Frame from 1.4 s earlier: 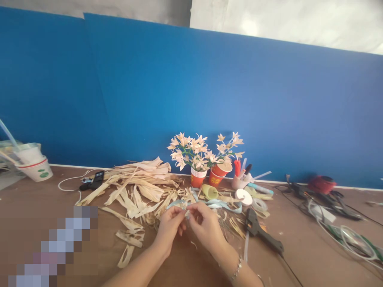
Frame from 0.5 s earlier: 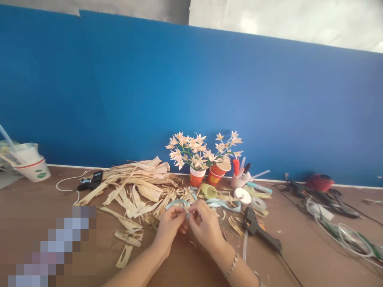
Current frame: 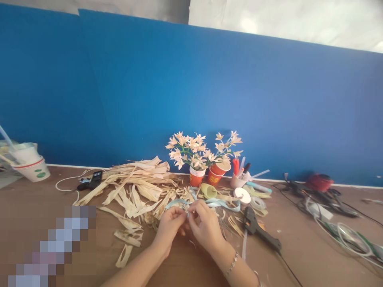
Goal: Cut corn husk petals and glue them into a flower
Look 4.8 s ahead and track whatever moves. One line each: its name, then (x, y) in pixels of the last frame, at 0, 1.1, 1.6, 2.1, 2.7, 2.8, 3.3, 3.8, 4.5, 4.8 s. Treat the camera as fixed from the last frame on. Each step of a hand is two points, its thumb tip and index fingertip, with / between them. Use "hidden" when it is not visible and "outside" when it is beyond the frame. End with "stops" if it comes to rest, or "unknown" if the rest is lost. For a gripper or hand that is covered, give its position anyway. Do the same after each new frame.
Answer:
left hand: (190, 213)/(185, 218) (190, 210)/(189, 215) (189, 211)/(188, 215) (188, 212)/(187, 216) (188, 213)/(187, 219) (188, 213)/(186, 219) (183, 209)/(184, 210) (186, 209)/(183, 213) (183, 206)/(180, 212) (184, 208)/(185, 210)
right hand: (194, 214)/(189, 214) (193, 212)/(189, 211) (192, 211)/(189, 214) (191, 213)/(188, 215) (190, 214)/(187, 216) (191, 213)/(187, 215) (209, 212)/(208, 216) (222, 243)/(210, 226) unknown

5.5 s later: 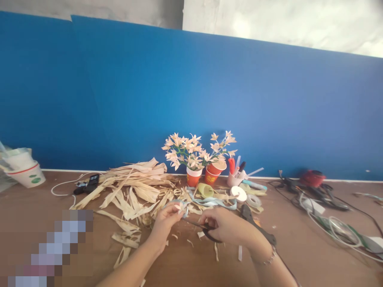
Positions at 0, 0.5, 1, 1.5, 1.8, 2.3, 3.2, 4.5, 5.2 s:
small corn husk flower: (181, 207) (181, 208) (184, 209) (186, 211) (188, 210) (189, 211) (188, 213) (187, 211) (179, 204)
black-handled scissors: (204, 227) (196, 242) stops
left hand: (185, 211)/(182, 215) (181, 212)/(181, 216) (179, 214)/(180, 217) (183, 217)/(184, 216) (186, 217)/(187, 219) (186, 219)/(186, 219) (182, 218)/(184, 220) (181, 216)/(182, 218) (177, 209)/(176, 212)
right hand: (214, 236)/(202, 231) (211, 258)/(200, 244) (185, 218)/(188, 223) (189, 214)/(191, 220) (190, 214)/(192, 219) (191, 214)/(191, 220) (191, 217)/(192, 221) (193, 207)/(194, 214) (194, 199)/(194, 202)

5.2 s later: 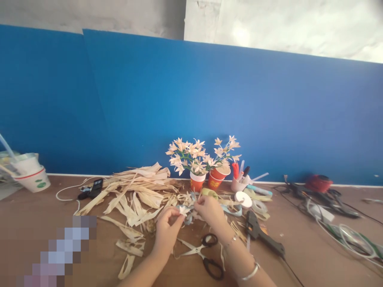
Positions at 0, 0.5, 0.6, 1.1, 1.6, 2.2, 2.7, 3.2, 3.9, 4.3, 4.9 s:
small corn husk flower: (184, 210) (181, 210) (185, 210) (197, 194) (195, 199) (188, 199) stops
black-handled scissors: (202, 252) (202, 252) (202, 252) (202, 252) (202, 252) (202, 252) (202, 252) (204, 258) (216, 247) (209, 232) (198, 210)
pale corn husk strip: hidden hidden hidden hidden hidden hidden hidden (158, 201) (169, 208) (168, 208) (173, 212)
left hand: (181, 215)/(180, 218) (181, 213)/(180, 219) (182, 215)/(180, 219) (182, 214)/(182, 213) (178, 210)/(182, 213) (195, 235)/(193, 251) (167, 208)/(170, 210) (154, 203)/(157, 206) (174, 192)/(170, 198) (173, 191)/(170, 201) (184, 202)/(179, 205)
right hand: (198, 205)/(198, 208) (209, 204)/(212, 212) (195, 205)/(200, 217) (200, 195)/(200, 201) (202, 197)/(197, 195) (191, 216)/(190, 219) (202, 225)/(193, 227) (210, 262)/(198, 248) (218, 252)/(203, 241) unknown

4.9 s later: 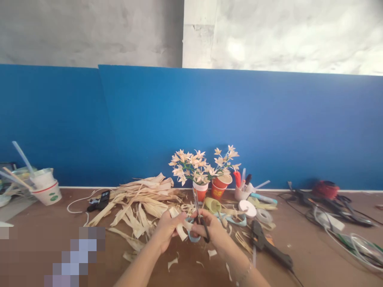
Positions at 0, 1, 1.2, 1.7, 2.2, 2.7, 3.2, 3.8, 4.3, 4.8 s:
black-handled scissors: (200, 219) (191, 229) (190, 229) (189, 230) (194, 224) (196, 230) (199, 222) (192, 229) (193, 230) (194, 231)
pale corn husk strip: (178, 222) (174, 220) (174, 222) (174, 221) (171, 216) (174, 215) (180, 223) (172, 207) (174, 210) (177, 209)
left hand: (188, 212)/(183, 216) (178, 208)/(176, 213) (179, 209)/(179, 214) (180, 210)/(177, 215) (181, 207)/(177, 211) (185, 208)/(184, 208) (195, 221)/(193, 218) (178, 205)/(178, 209) (182, 210)/(186, 206) (183, 209)/(182, 210)
right hand: (191, 229)/(193, 219) (183, 231)/(186, 233) (180, 235)/(185, 235) (180, 231)/(184, 235) (185, 223)/(187, 230) (189, 237)/(187, 239) (190, 229)/(194, 227) (185, 235)/(185, 236) (194, 230)/(185, 240) (195, 234)/(189, 247)

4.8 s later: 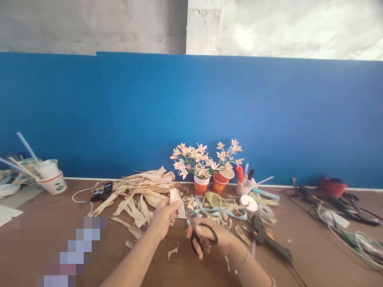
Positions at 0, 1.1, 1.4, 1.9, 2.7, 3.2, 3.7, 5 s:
left hand: (183, 201)/(182, 203) (175, 201)/(175, 201) (174, 201)/(173, 201) (174, 201)/(174, 202) (176, 198)/(176, 200) (176, 198)/(175, 203) (174, 194)/(171, 208) (178, 198)/(177, 203)
right hand: (195, 226)/(188, 238) (178, 229)/(180, 234) (178, 230)/(180, 235) (178, 228)/(181, 234) (179, 226)/(185, 235) (179, 230)/(186, 235) (181, 231)/(188, 237) (185, 239)/(190, 242)

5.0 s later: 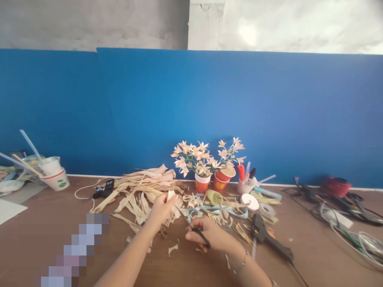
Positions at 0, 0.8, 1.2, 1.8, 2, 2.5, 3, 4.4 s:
right hand: (186, 236)/(191, 239) (184, 244)/(191, 243) (184, 244)/(192, 243) (185, 241)/(193, 240) (185, 240)/(193, 239) (184, 240)/(194, 242) (185, 238)/(192, 238) (184, 231)/(193, 233)

